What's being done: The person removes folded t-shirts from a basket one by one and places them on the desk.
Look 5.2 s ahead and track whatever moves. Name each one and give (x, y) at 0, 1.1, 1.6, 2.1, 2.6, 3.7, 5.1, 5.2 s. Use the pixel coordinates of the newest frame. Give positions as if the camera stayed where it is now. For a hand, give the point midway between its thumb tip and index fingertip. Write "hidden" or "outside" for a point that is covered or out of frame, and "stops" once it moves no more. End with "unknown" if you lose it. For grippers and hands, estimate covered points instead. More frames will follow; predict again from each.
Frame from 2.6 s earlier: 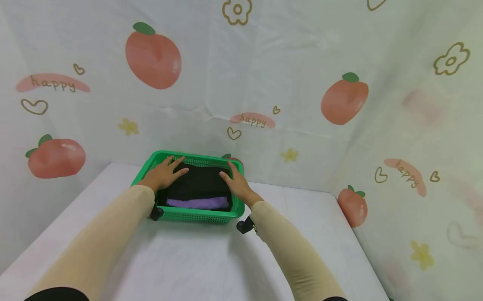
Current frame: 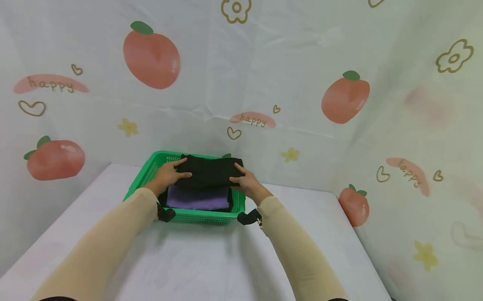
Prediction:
folded black t-shirt: (209, 172) (245, 179) (252, 179) (268, 181) (283, 187) (281, 201) stops
left hand: (185, 166) (225, 172) (233, 171) (250, 172) (266, 181) (261, 188) (175, 169) (175, 169)
right hand: (230, 171) (267, 180) (274, 180) (290, 183) (302, 190) (298, 203) (219, 182) (218, 182)

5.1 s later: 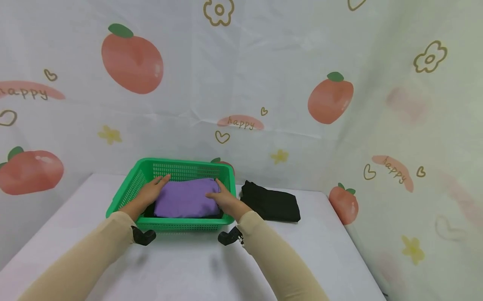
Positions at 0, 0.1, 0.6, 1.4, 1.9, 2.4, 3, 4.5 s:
folded purple t-shirt: (186, 198) (186, 198) (186, 197) (187, 197) (187, 195) (189, 191) (202, 193) (230, 202)
left hand: (161, 176) (162, 175) (167, 183) (169, 189) (167, 187) (168, 183) (182, 185) (210, 193)
right hand: (208, 187) (207, 188) (201, 192) (197, 193) (198, 191) (204, 186) (220, 190) (248, 204)

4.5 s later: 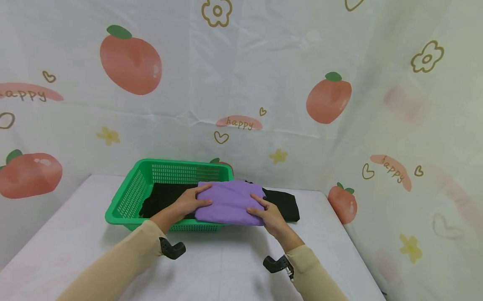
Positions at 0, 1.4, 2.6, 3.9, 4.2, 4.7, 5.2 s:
folded purple t-shirt: (229, 202) (252, 208) (280, 222) (315, 240) (316, 242) stops
left hand: (209, 193) (231, 197) (259, 216) (292, 238) (293, 240) (292, 242) (279, 232)
right hand: (247, 204) (269, 209) (296, 223) (331, 240) (334, 243) (333, 245) (324, 227)

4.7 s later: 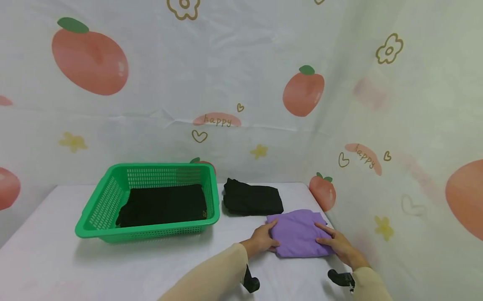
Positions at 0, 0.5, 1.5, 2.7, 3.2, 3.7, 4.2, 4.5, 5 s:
folded black t-shirt: (164, 206) (164, 206) (164, 206) (165, 205) (166, 205) (166, 201) (165, 195) (167, 191) (176, 191)
left hand: (277, 235) (264, 227) (143, 188) (140, 197) (143, 203) (141, 196) (139, 188) (138, 185) (147, 184)
right hand: (316, 234) (306, 217) (194, 198) (181, 202) (181, 202) (181, 195) (183, 183) (189, 181) (201, 181)

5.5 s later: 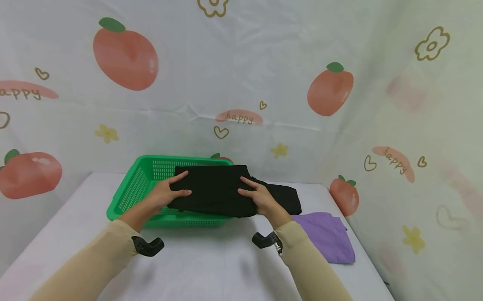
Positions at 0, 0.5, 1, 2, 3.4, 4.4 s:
folded black t-shirt: (214, 191) (225, 196) (233, 205) (262, 223) (266, 237) (264, 239)
left hand: (186, 182) (198, 187) (206, 194) (236, 215) (237, 236) (233, 237)
right hand: (236, 184) (248, 190) (258, 199) (286, 216) (288, 231) (288, 232)

